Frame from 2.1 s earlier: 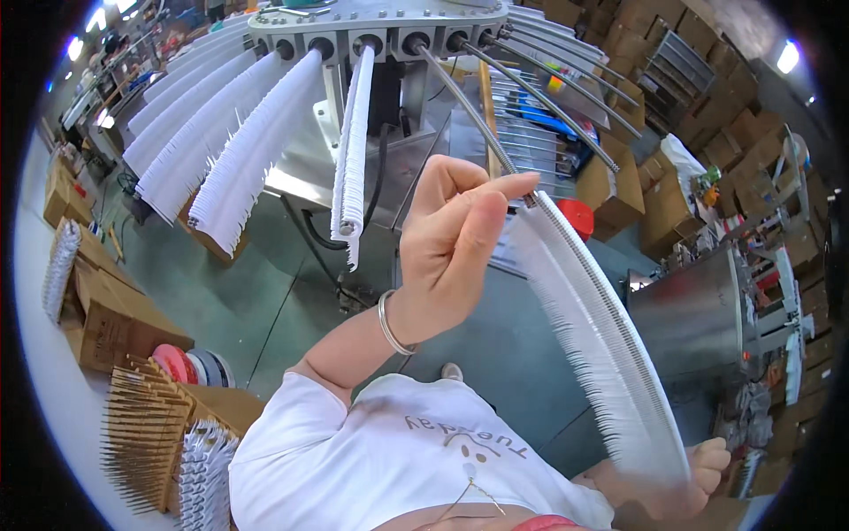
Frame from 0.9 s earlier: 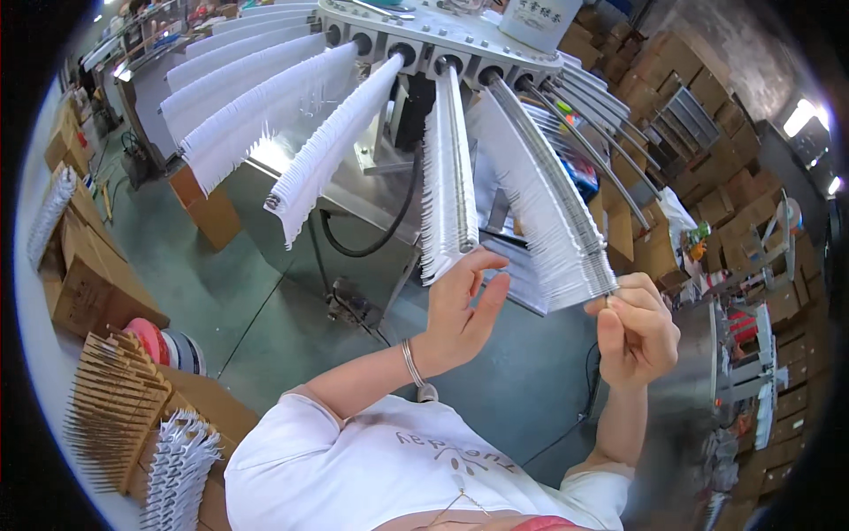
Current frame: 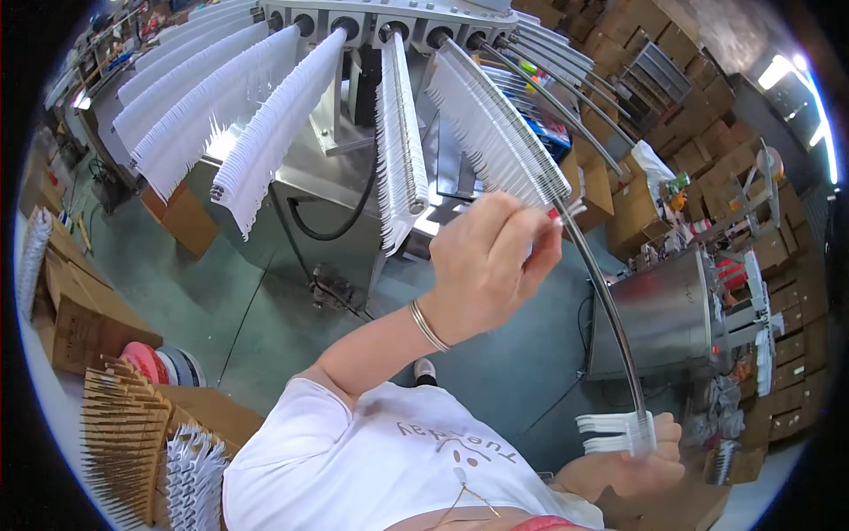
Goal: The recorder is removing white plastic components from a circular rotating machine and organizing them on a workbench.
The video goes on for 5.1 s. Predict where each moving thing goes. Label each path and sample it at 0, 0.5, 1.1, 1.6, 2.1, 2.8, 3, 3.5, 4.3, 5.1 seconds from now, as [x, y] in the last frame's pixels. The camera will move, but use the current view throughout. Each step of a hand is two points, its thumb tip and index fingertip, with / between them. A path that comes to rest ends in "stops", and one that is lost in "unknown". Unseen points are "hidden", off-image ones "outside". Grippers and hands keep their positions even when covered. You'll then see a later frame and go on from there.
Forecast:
thin metal rod: [614, 316] [620, 304] [628, 310] [633, 312] [623, 321] [613, 323] [609, 322] [542, 338] [536, 350] [642, 275]
small bunch of white floss picks: [618, 433] [636, 396] [638, 410] [638, 418] [634, 428] [625, 443] [623, 443] [609, 444] [601, 367] hidden
left hand: [546, 228]/[545, 222] [538, 249]/[538, 212] [546, 251]/[567, 207] [548, 229]/[535, 215] [515, 226]/[509, 212] [472, 243]/[460, 235] [458, 241]/[446, 232] [414, 254]/[413, 242] [551, 394]/[571, 322] [658, 221]/[661, 215]
right hand: [634, 470]/[639, 464] [677, 423]/[658, 423] [676, 435]/[657, 438] [677, 445]/[658, 448] [680, 462]/[656, 460] [660, 487]/[648, 470] [661, 484]/[647, 478] [661, 477]/[648, 470] [643, 370]/[633, 368] [638, 290]/[660, 273]

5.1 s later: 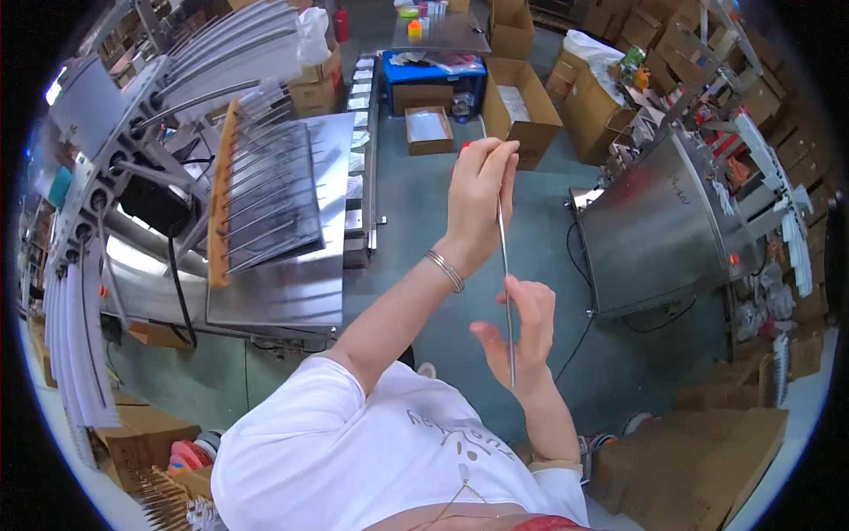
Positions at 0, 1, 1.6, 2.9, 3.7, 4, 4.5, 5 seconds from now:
thin metal rod: [505, 272] [343, 71] [326, 72] [327, 73] [336, 66] [359, 66] [328, 153] hidden
small bunch of white floss picks: hidden [335, 74] [327, 74] [318, 77] hidden hidden hidden hidden
row of white plastic floss picks: hidden hidden [259, 97] [259, 97] [317, 73] [358, 67] [334, 154] [275, 214]
wooden rack with bare metal pegs: [245, 186] [245, 186] [245, 186] [245, 186] [245, 186] [245, 186] [245, 186] [234, 200]
left hand: [510, 159]/[512, 146] [271, 120]/[252, 125] [262, 119]/[242, 124] [312, 105]/[286, 102] [278, 94]/[276, 97] [322, 91]/[320, 90] [320, 191]/[327, 191] [261, 267]/[265, 271]
right hand: [479, 318]/[515, 277] [386, 59]/[380, 70] [368, 57]/[366, 66] [350, 65]/[347, 73] [366, 52]/[366, 57] [398, 37]/[397, 49] [331, 101]/[330, 113] [269, 153]/[262, 153]

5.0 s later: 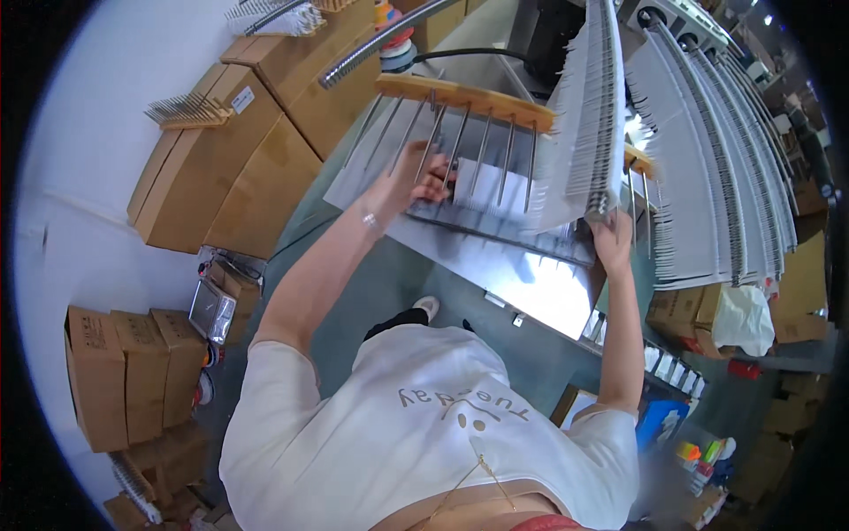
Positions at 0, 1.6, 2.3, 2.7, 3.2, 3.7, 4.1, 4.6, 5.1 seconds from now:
wooden rack with bare metal pegs: [497, 130] [218, 90] [204, 107] stops
wooden peg rack of white picks: hidden [260, 24] [260, 24] [260, 26] [245, 38] [235, 62] [208, 175] [295, 388] [362, 435]
left hand: [423, 147]/[433, 154] [262, 294]/[263, 296] [252, 22]/[255, 24] [268, 16]/[268, 14] [253, 26]/[253, 25] [166, 29]/[185, 44] [196, 83]/[186, 125] [237, 271]/[253, 298] [253, 288]/[287, 306]
right hand: [589, 212]/[593, 204] [270, 86]/[266, 88] [346, 38]/[341, 49] [333, 49]/[327, 59] [298, 57]/[294, 67] [280, 98]/[276, 117] [292, 276]/[294, 293] [403, 467]/[399, 480] outside

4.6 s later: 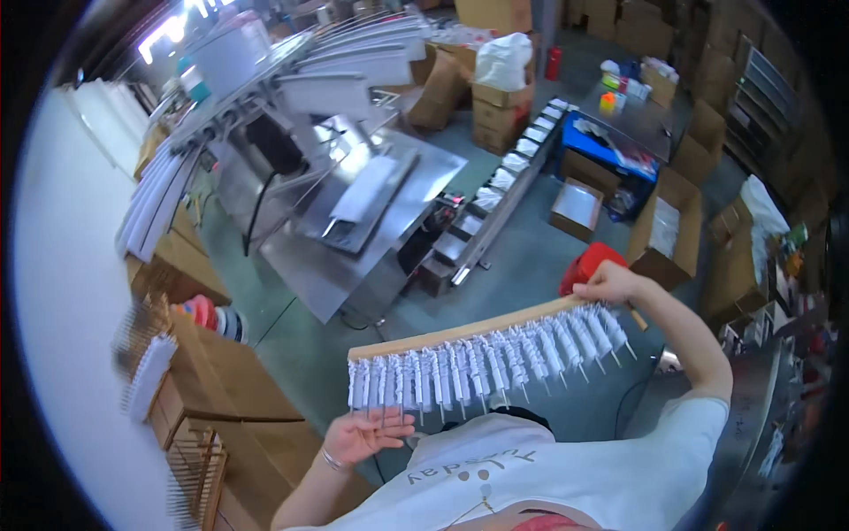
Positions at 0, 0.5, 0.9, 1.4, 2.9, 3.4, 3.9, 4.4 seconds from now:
thin metal rod: [352, 192] [352, 192] [352, 192] hidden hidden hidden hidden [395, 201]
row of white plastic floss picks: [363, 189] [363, 189] [363, 189] [363, 189] [363, 189] [363, 189] [363, 189] [412, 207]
wooden peg rack of white picks: [484, 356] [492, 225] [381, 203] [357, 148] [320, 207] [321, 199] [342, 185] [342, 185]
left hand: [366, 422]/[397, 412] [381, 381]/[403, 346] [312, 332]/[340, 308] [269, 273]/[290, 265] [282, 242]/[314, 235] [324, 260]/[341, 249] [356, 247]/[341, 250] [361, 272]/[355, 275]
right hand: [576, 290]/[596, 303] [628, 175]/[626, 210] [534, 140]/[537, 172] [457, 89]/[465, 113] [420, 96]/[413, 106] [420, 107]/[421, 120] [402, 170]/[396, 165] [423, 174]/[420, 172]

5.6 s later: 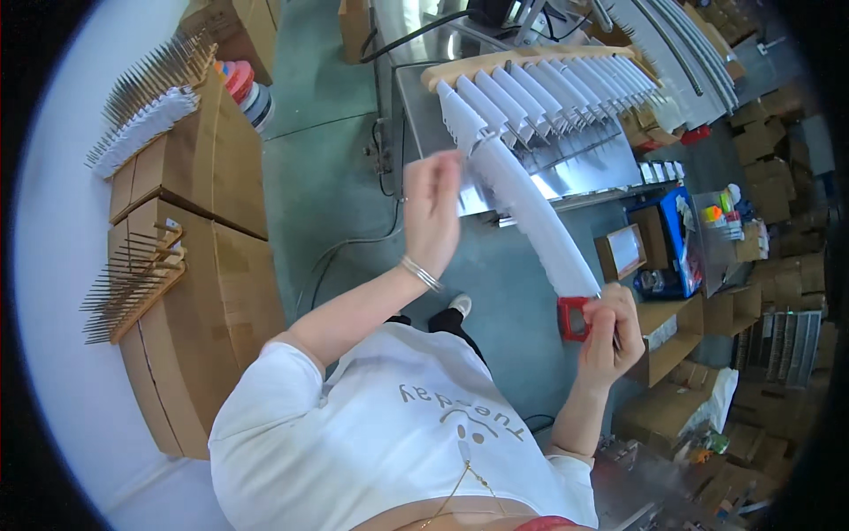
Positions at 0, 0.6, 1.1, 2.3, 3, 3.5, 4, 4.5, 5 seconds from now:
thin metal rod: [554, 232] [565, 220] [527, 357] [590, 408] [510, 166] [282, 95] [131, 54] [185, 84] outside
row of white plastic floss picks: [537, 223] [558, 228] [531, 341] [594, 410] [489, 188] [266, 90] [131, 39] [187, 26] outside
left hand: [458, 162]/[468, 153] [479, 138]/[485, 136] [556, 234]/[559, 247] [512, 456]/[511, 449] [378, 78]/[385, 48] outside outside outside [322, 11]/outside
right hand: [602, 307]/[593, 311] [647, 341]/[617, 338] [480, 454]/[494, 445] [663, 347]/[654, 347] [672, 350]/[662, 338] outside/[378, 530] [49, 285]/[46, 274] [87, 202]/[84, 191] [252, 13]/outside

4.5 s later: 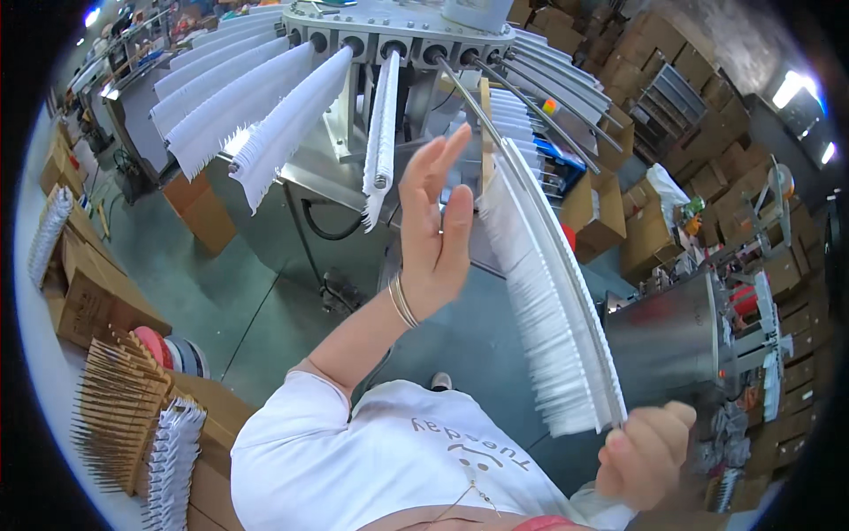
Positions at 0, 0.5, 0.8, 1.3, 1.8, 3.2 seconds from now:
thin metal rod: [586, 319] [515, 163] [521, 185] [584, 307] [603, 311] hidden
row of white plastic floss picks: [554, 292] [480, 146] [475, 144] [476, 137] [481, 141] hidden
left hand: [469, 196]/[449, 142] [462, 218]/[446, 182] [468, 220]/[469, 204] [510, 214]/[505, 206] [560, 302]/[558, 284] [517, 177]/[521, 177]
right hand: [606, 452]/[618, 438] [546, 251]/[552, 228] [521, 285]/[550, 236] [590, 494]/[617, 446] [647, 448]/[646, 433] [505, 146]/[500, 150]

